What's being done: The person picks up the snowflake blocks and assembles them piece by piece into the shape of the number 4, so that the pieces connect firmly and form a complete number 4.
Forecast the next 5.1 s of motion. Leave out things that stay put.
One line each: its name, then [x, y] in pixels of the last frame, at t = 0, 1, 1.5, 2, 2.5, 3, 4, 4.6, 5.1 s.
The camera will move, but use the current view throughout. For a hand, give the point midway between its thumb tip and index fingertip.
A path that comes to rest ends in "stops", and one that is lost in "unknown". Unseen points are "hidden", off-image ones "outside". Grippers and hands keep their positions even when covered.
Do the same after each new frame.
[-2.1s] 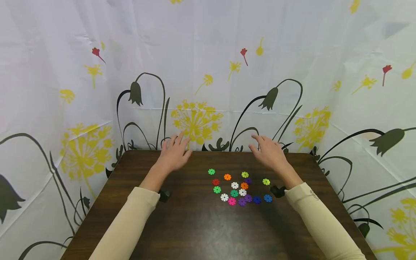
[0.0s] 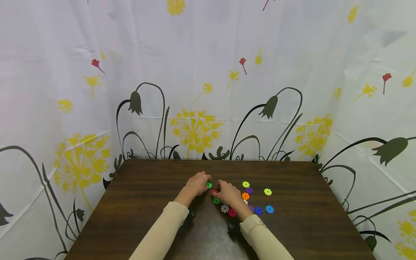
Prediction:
light green snowflake block: [209, 185] [209, 183] [208, 181] [209, 181] [211, 180] [209, 178] [189, 183] [191, 187] [194, 187]
red snowflake block: [214, 192] [219, 184] [218, 180] [217, 178] [218, 179] [215, 178] [196, 182] [199, 186] [201, 187]
light green snowflake block: [216, 201] [216, 201] [216, 201] [216, 201] [216, 201] [216, 201] [216, 201] [213, 204] [210, 194]
left hand: [201, 184] [201, 181] [200, 180] [201, 182] [204, 181] [203, 180] [184, 184] [186, 186] [187, 185]
right hand: [206, 191] [214, 184] [214, 180] [214, 179] [213, 181] [212, 180] [211, 203] [208, 201] [206, 193]

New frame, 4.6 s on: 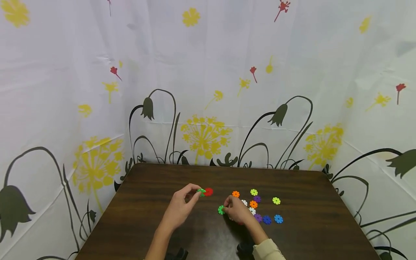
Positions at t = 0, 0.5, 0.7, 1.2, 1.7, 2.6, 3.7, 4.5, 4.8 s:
light green snowflake block: [202, 191] [204, 192] [204, 191] [208, 191] [212, 190] [196, 186] [198, 188] [208, 194] [211, 194]
red snowflake block: [209, 191] [211, 193] [211, 192] [213, 192] [217, 190] [202, 186] [202, 189] [213, 194] [215, 195]
light green snowflake block: [222, 209] [220, 200] [221, 196] [221, 190] [224, 189] [209, 182] [214, 185] [225, 191] [226, 191]
white snowflake block: [232, 215] [232, 215] [232, 215] [232, 215] [232, 215] [232, 215] [229, 194] [230, 189] [230, 191]
left hand: [195, 191] [197, 190] [198, 189] [200, 188] [205, 187] [203, 183] [204, 185] [214, 189] [217, 190]
right hand: [216, 207] [215, 198] [217, 194] [217, 190] [217, 190] [222, 212] [223, 191] stops

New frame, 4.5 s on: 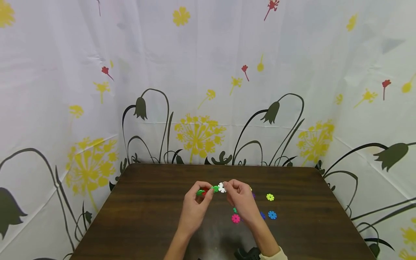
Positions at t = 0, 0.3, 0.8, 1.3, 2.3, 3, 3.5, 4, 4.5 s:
red snowflake block: [205, 192] [207, 194] [206, 183] [205, 184] [203, 187] [200, 185] [202, 186] hidden hidden
white snowflake block: [222, 187] [223, 189] [221, 182] [219, 182] [219, 186] [218, 183] [219, 184] [222, 183] [221, 179]
pink snowflake block: [236, 218] [236, 218] [236, 218] [236, 218] [234, 203] [230, 179] [226, 180] [228, 180] [228, 177]
right hand: [215, 187] [216, 189] [224, 202] [225, 219] [228, 201] [226, 179] [222, 181] [224, 180] [229, 202]

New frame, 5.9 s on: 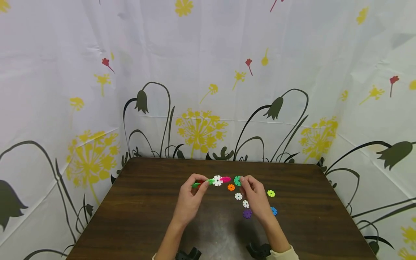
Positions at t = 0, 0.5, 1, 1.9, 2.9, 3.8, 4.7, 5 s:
light green snowflake block: [196, 185] [196, 186] [198, 187] [205, 191] [200, 185] [199, 188] [202, 192] [203, 194]
teal green snowflake block: [238, 181] [235, 179] [235, 179] [234, 176] [231, 171] [230, 171] [235, 177] [237, 178]
white snowflake block: [246, 204] [246, 204] [246, 204] [246, 204] [246, 204] [245, 202] [242, 174] [244, 176]
left hand: [201, 181] [202, 181] [204, 182] [211, 187] [205, 177] [206, 182] [208, 186] [209, 188]
right hand: [232, 182] [229, 181] [228, 180] [228, 177] [241, 203] [239, 200] [239, 172] [240, 173]

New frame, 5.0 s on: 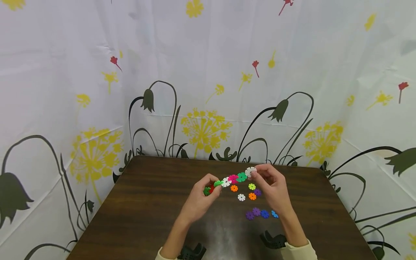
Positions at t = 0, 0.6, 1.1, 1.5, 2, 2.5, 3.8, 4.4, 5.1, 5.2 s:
light green snowflake block: [207, 191] [210, 192] [211, 192] [213, 192] [214, 192] [213, 197] [225, 186] [229, 187] stops
red snowflake block: [212, 188] [215, 190] [215, 190] [217, 191] [217, 193] [217, 195] [219, 185] [224, 187] stops
white snowflake block: [226, 182] [229, 183] [230, 183] [231, 184] [230, 183] [230, 188] [215, 170] [222, 176] [219, 175] [218, 175]
pink snowflake block: [233, 179] [236, 180] [236, 179] [238, 179] [237, 179] [236, 183] [212, 164] [220, 171] [215, 169] [214, 169]
teal green snowflake block: [241, 177] [245, 178] [244, 177] [246, 176] [246, 177] [243, 178] [210, 157] [219, 165] [211, 163] [210, 163]
white snowflake block: [250, 173] [253, 172] [254, 172] [255, 171] [253, 171] [248, 173] [208, 148] [218, 158] [206, 155] [205, 155]
purple snowflake block: [250, 215] [250, 215] [250, 215] [250, 215] [250, 215] [250, 215] [250, 215] [250, 215] [241, 181] [237, 181]
left hand: [214, 186] [217, 187] [217, 186] [219, 187] [220, 188] [219, 193] [219, 182] [224, 188] stops
right hand: [245, 172] [247, 171] [248, 172] [248, 172] [245, 171] [240, 171] [243, 215] [241, 212] [234, 183] [231, 183]

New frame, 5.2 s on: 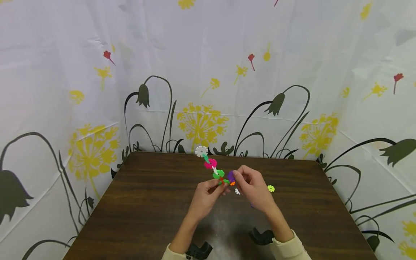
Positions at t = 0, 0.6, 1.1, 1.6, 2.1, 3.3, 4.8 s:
light green snowflake block: [226, 181] [225, 182] [223, 180] [220, 178] [222, 180] [229, 188] [229, 192]
red snowflake block: [221, 180] [221, 182] [219, 179] [217, 175] [216, 177] [226, 185] [225, 189]
light green snowflake block: [218, 174] [221, 179] [220, 175] [213, 169] [211, 171] [221, 178] [222, 182]
white snowflake block: [214, 170] [219, 177] [218, 172] [209, 165] [206, 167] [216, 173] [218, 176]
pink snowflake block: [211, 164] [215, 171] [214, 168] [204, 159] [200, 161] [211, 167] [215, 169]
teal green snowflake block: [206, 158] [212, 167] [211, 166] [199, 153] [193, 156] [205, 161] [211, 163]
white snowflake block: [201, 151] [209, 162] [207, 161] [194, 146] [187, 150] [200, 154] [206, 155]
purple snowflake block: [231, 176] [225, 180] [223, 179] [220, 171] [221, 173] [232, 183] [231, 187]
purple snowflake block: [252, 204] [252, 204] [252, 204] [252, 204] [253, 204] [234, 175] [233, 180]
left hand: [220, 185] [219, 186] [220, 184] [217, 181] [216, 176] [227, 186] [227, 198]
right hand: [227, 178] [222, 182] [221, 179] [243, 199] [245, 199] [227, 173] [224, 180]

